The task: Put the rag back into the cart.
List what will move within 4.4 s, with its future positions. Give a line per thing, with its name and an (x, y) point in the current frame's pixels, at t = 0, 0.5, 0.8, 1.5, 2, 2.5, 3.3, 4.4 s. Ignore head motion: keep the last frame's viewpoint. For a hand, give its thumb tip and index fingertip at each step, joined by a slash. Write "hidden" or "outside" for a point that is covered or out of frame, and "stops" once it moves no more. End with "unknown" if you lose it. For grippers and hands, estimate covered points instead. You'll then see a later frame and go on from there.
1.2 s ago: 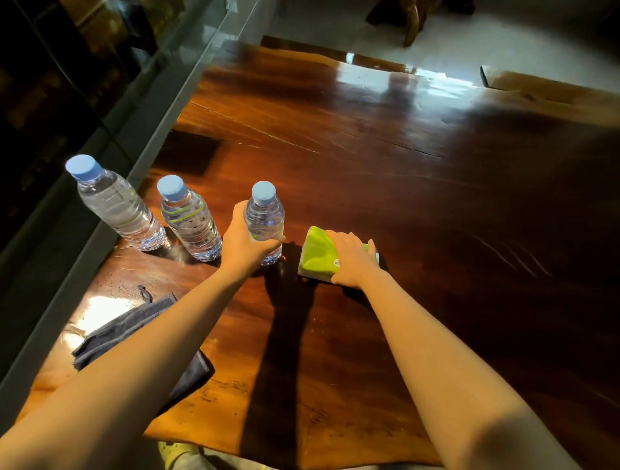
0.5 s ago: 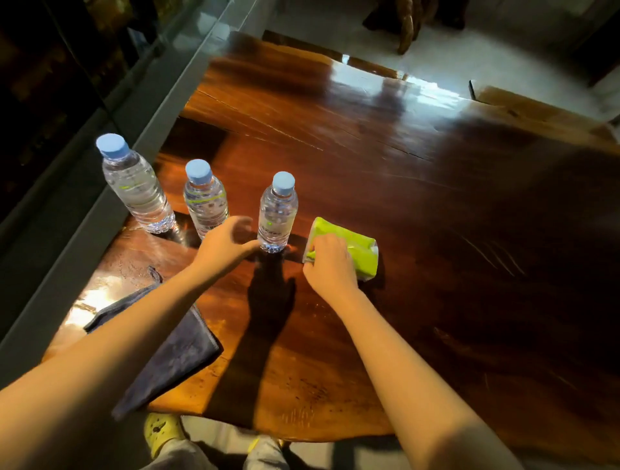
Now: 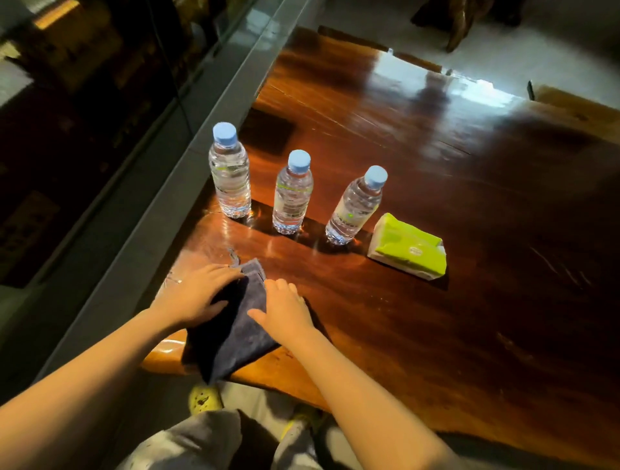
dark grey rag: (231, 322) (225, 321) (225, 327) (106, 277) outside hidden hidden outside
left hand: (225, 306)/(241, 277) (223, 338)/(231, 284) (219, 326)/(221, 297) (113, 302)/(112, 265) outside unknown
right hand: (250, 309)/(265, 289) (249, 326)/(239, 283) (248, 314)/(239, 300) (141, 255)/(125, 246) outside unknown

